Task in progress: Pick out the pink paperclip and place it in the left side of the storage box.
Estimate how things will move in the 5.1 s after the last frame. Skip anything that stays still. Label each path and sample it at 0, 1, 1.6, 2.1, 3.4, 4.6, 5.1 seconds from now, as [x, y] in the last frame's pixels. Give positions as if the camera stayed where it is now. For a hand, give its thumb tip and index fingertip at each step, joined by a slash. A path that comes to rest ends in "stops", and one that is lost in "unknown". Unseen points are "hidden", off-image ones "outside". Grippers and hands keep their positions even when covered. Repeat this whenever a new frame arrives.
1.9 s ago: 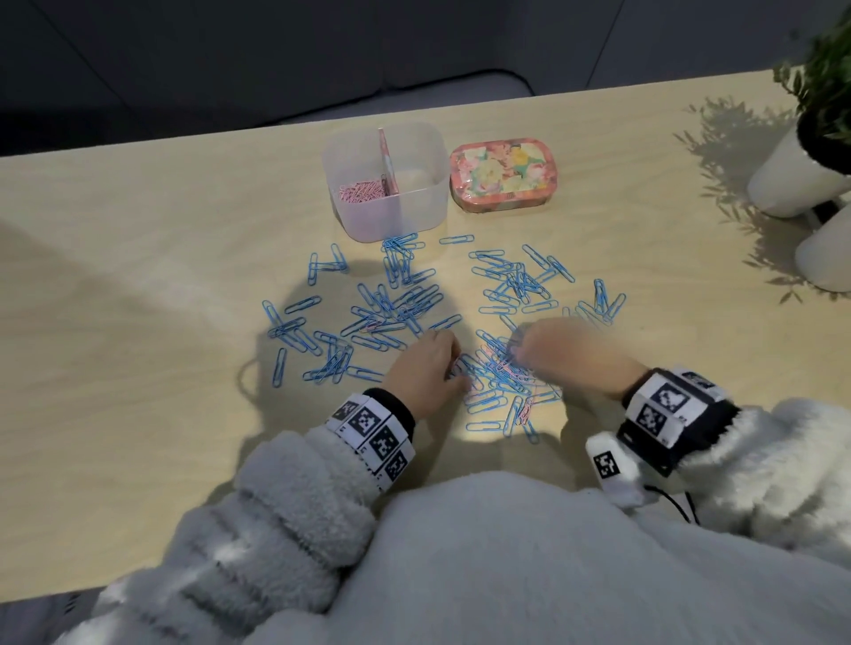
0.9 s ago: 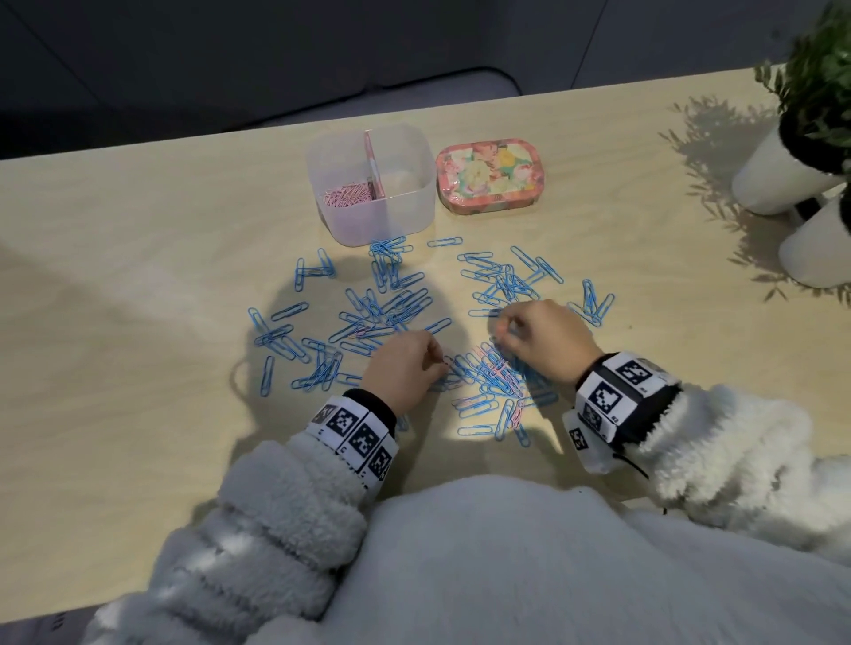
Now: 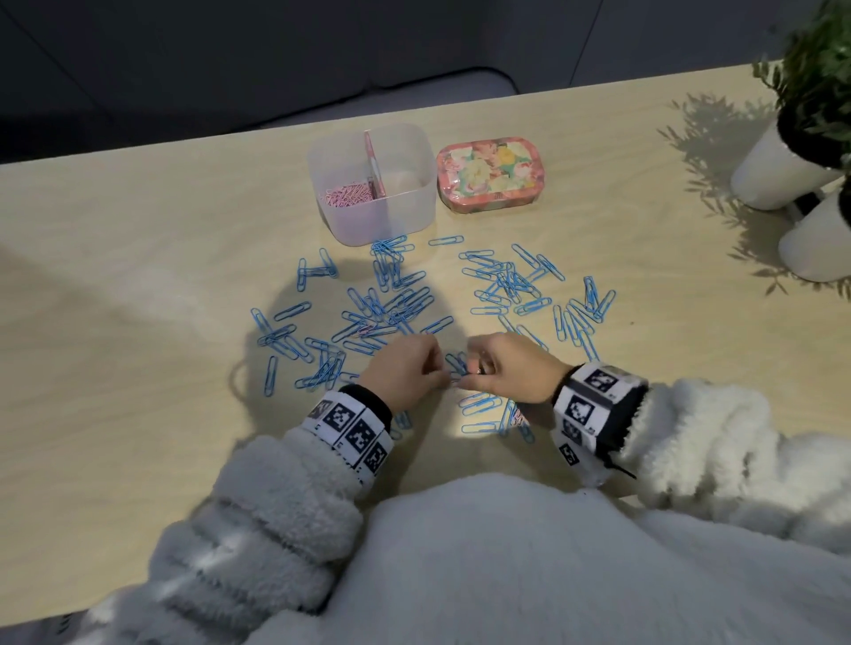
left hand: [451, 374]/[437, 370] [455, 381]/[449, 379] [363, 175]/[359, 166] [316, 234]/[336, 210] [477, 338]/[481, 332] [502, 323]/[501, 335] [482, 315]/[479, 321]
right hand: [462, 383]/[477, 377] [478, 363]/[484, 359] [459, 275]/[468, 286] [350, 166]/[333, 166] [520, 351]/[528, 353] [536, 324]/[536, 324] [554, 332]/[549, 329]

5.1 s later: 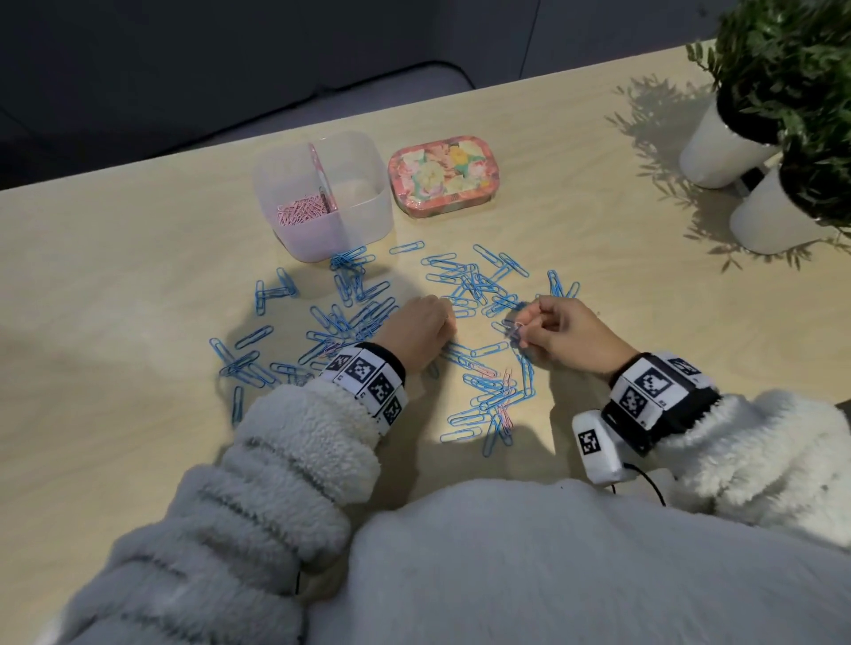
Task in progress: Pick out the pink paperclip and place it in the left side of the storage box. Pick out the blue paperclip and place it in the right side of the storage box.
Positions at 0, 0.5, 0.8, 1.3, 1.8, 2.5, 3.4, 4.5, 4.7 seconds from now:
translucent divided storage box: [324, 194] [324, 194] [324, 194] [324, 194] [324, 194] [324, 194] [323, 196] [321, 234] [316, 225]
small bunch of pink paperclips: [505, 418] [505, 418] [505, 418] [505, 418] [505, 418] [505, 395] [521, 277] [293, 221] [295, 237]
left hand: [449, 322]/[447, 327] [475, 353]/[473, 354] [465, 333]/[457, 340] [484, 337]/[482, 346] [478, 359]/[477, 359] [447, 341]/[441, 341] [278, 206]/[263, 199] [284, 256]/[271, 235] [278, 238]/[267, 225]
right hand: [522, 331]/[517, 329] [509, 383]/[511, 375] [510, 381]/[523, 378] [507, 387]/[513, 381] [538, 356]/[541, 355] [500, 399]/[513, 394] [512, 290]/[513, 296] [293, 186]/[257, 192] [317, 195]/[294, 201]

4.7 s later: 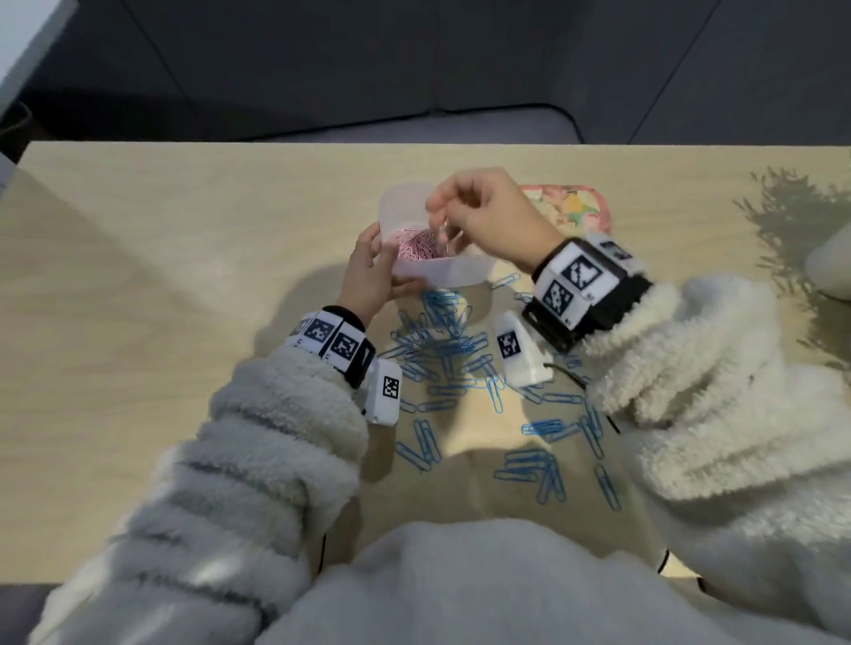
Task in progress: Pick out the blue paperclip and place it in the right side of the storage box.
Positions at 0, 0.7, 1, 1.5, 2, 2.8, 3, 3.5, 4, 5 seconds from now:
bunch of blue paperclips: [554, 325] [554, 325] [554, 325] [554, 325] [554, 325] [554, 325] [547, 322] [501, 334] [489, 208] [470, 236]
left hand: [396, 241]/[386, 225] [336, 389]/[335, 363] [337, 383]/[336, 355] [334, 368]/[333, 343] [335, 403]/[339, 390] [420, 392]/[391, 350] [420, 379]/[408, 347] [458, 397]/[449, 361] [452, 362]/[453, 334] [438, 327]/[451, 301]
right hand: [451, 213]/[429, 213] [456, 368]/[455, 367] [468, 347]/[462, 345] [424, 216]/[415, 204] [361, 357]/[353, 333] [635, 338]/[626, 330] [532, 347]/[557, 316] [508, 341]/[504, 330] [491, 212]/[492, 218] [496, 298]/[491, 299]

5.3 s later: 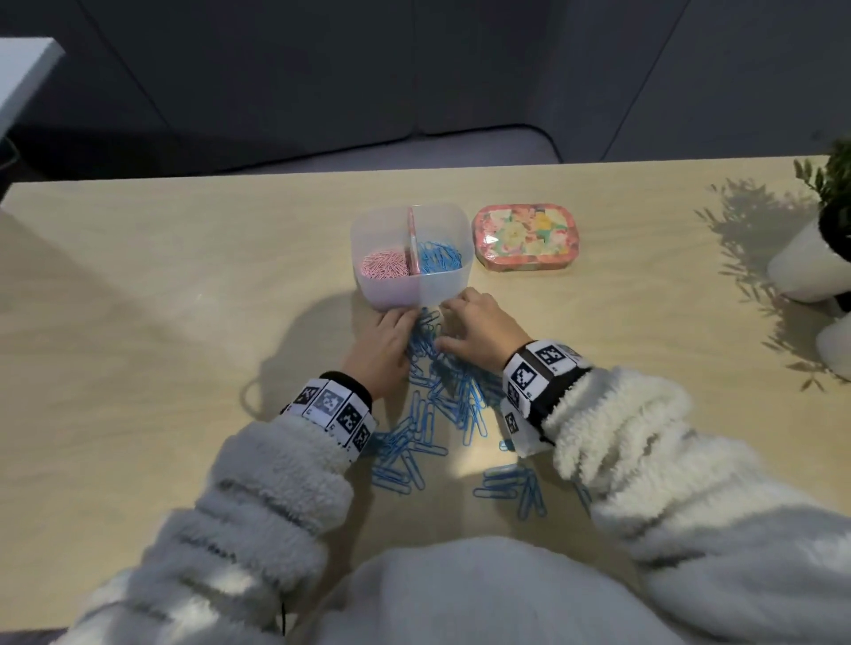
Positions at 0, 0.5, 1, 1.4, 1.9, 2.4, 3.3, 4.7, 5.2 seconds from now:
bunch of blue paperclips: [427, 336] [429, 363] [433, 364] [453, 226] [442, 258] [442, 258] hidden hidden hidden
left hand: [403, 354]/[415, 312] [413, 370]/[413, 356] [410, 367]/[410, 359] [413, 338]/[414, 334] [433, 235]/[434, 249] [420, 354]/[431, 340] [421, 380]/[426, 371] [408, 390]/[402, 362] [391, 458]/[384, 426]
right hand: [434, 345]/[446, 319] [436, 383]/[437, 354] [442, 374]/[448, 360] [444, 239]/[460, 233] [493, 248]/[491, 259] [476, 376]/[493, 363] [465, 368]/[459, 366] [488, 342]/[487, 335] [401, 502]/[409, 421]

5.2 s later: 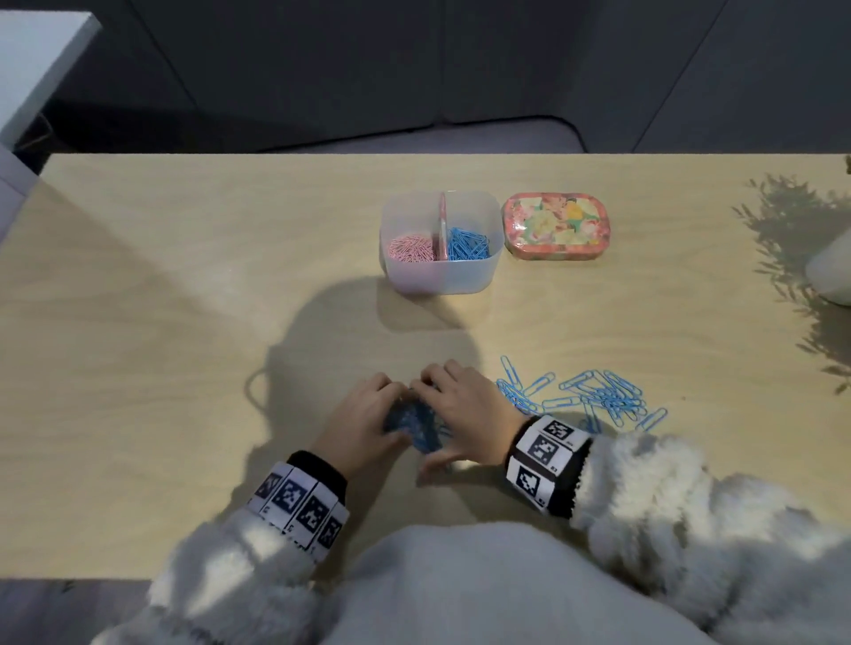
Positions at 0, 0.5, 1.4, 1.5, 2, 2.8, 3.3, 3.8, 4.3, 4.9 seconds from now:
bunch of blue paperclips: [418, 422] [420, 411] [477, 242] [477, 242] [477, 242] hidden hidden hidden hidden hidden
bunch of blue paperclips: hidden hidden [513, 418] [513, 418] [513, 418] [503, 410] [484, 372] [498, 233] [486, 235] [473, 238]
bunch of blue paperclips: hidden hidden hidden hidden hidden hidden [467, 371] [440, 350] [464, 241] [475, 237]
left hand: [415, 437]/[407, 406] [408, 423]/[412, 406] [447, 300]/[455, 294] [463, 254]/[469, 243] [453, 343]/[449, 321] [478, 497]/[468, 385] [462, 385]/[463, 368] [448, 360]/[447, 346] [471, 249]/[465, 239] [477, 271]/[482, 260]
right hand: [423, 481]/[431, 404] [459, 412]/[449, 409] [497, 218]/[486, 224] [512, 239]/[500, 246] [605, 482]/[636, 391] [508, 477]/[524, 383] [508, 390]/[502, 383] [494, 245]/[500, 249] [501, 225]/[484, 213] [552, 476]/[559, 381]

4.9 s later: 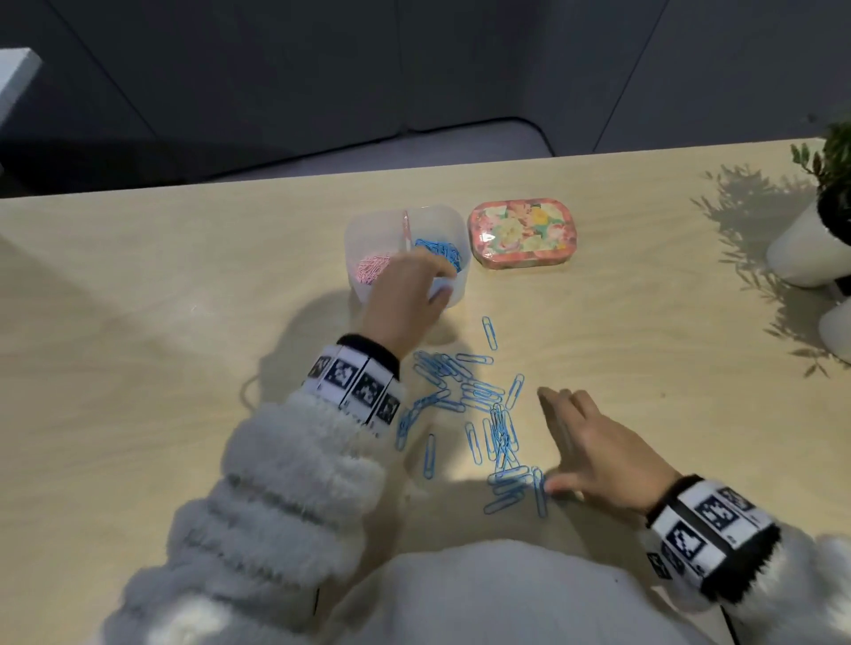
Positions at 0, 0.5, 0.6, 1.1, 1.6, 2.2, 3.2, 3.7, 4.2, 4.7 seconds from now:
bunch of blue paperclips: [468, 395] [464, 401] [463, 403] [467, 399] [455, 387] [444, 377] [452, 249] [435, 258] stops
bunch of blue paperclips: hidden hidden hidden hidden hidden [479, 391] [479, 391] [479, 391] [468, 382] [456, 378]
left hand: [444, 289]/[449, 278] [451, 424]/[447, 388] [461, 443]/[440, 387] [469, 446]/[458, 376] [448, 406]/[443, 357] [426, 393]/[432, 376] [450, 262]/[437, 247] [395, 412]/[397, 398] [452, 415]/[444, 345] [440, 374]/[437, 367]
right hand: [539, 489]/[538, 390] [479, 421]/[481, 377] [490, 456]/[493, 382] [471, 409]/[466, 362] [451, 426]/[456, 366] [484, 346]/[476, 349] [529, 312]/[527, 316] [520, 436]/[516, 383] [476, 427]/[467, 335] [465, 384]/[463, 376]

